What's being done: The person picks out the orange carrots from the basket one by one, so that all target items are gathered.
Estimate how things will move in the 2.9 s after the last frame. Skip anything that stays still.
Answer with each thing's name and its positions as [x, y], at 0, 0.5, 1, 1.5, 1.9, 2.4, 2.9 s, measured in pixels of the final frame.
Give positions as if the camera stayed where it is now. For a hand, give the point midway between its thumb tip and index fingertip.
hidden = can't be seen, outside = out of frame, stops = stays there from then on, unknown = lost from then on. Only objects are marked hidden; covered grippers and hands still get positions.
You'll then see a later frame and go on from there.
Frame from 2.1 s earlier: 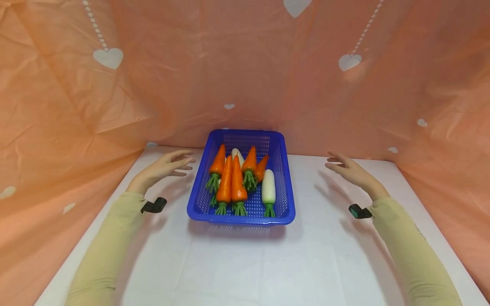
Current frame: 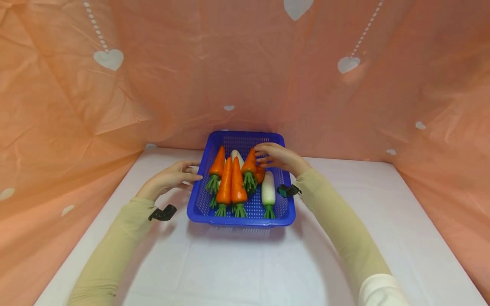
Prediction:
orange toy carrot: [250, 166] [250, 166] [246, 168] [245, 168] [246, 166] [249, 163] [259, 156]
right hand: [253, 149] [247, 155] [244, 161] [240, 162] [242, 161] [246, 157] [255, 148]

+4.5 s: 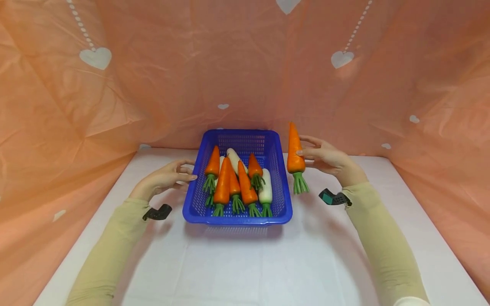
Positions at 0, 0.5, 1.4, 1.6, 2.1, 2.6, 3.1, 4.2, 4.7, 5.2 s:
orange toy carrot: [296, 155] [314, 169] [306, 178] stops
right hand: [295, 145] [311, 165] [300, 174] [300, 174] [301, 176] [304, 177] [302, 178] [310, 159] [278, 136] [253, 144]

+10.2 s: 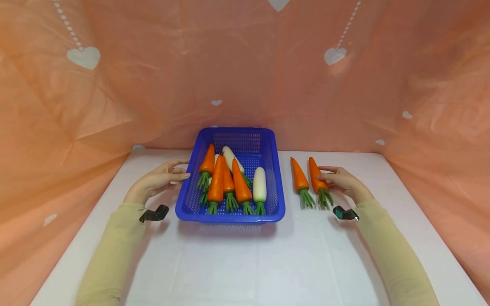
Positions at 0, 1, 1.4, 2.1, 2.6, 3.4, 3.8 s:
orange toy carrot: [318, 178] [313, 180] [311, 180] [307, 177] stops
right hand: [314, 173] [312, 176] [310, 176] [321, 165] [305, 138] [245, 149] [237, 159]

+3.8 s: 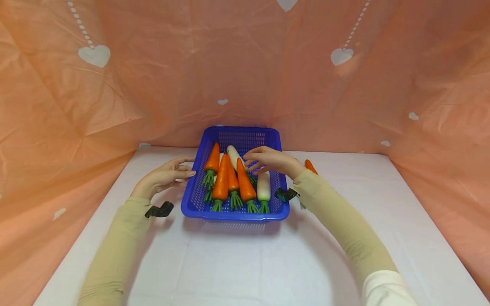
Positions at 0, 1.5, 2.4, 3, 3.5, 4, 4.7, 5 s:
orange toy carrot: [245, 184] [244, 184] [245, 181] [264, 149] [306, 139] [332, 152] [331, 174] [330, 176]
right hand: [242, 158] [235, 172] [238, 172] [263, 137] [305, 128] [330, 143] [327, 166] [326, 169]

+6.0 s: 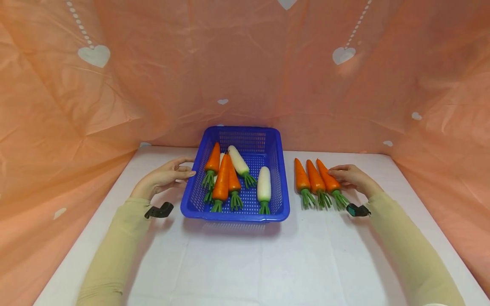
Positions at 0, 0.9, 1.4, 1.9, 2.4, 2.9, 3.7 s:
right hand: [326, 172] [335, 182] [341, 168] [318, 144] [268, 137] [245, 141] [225, 157]

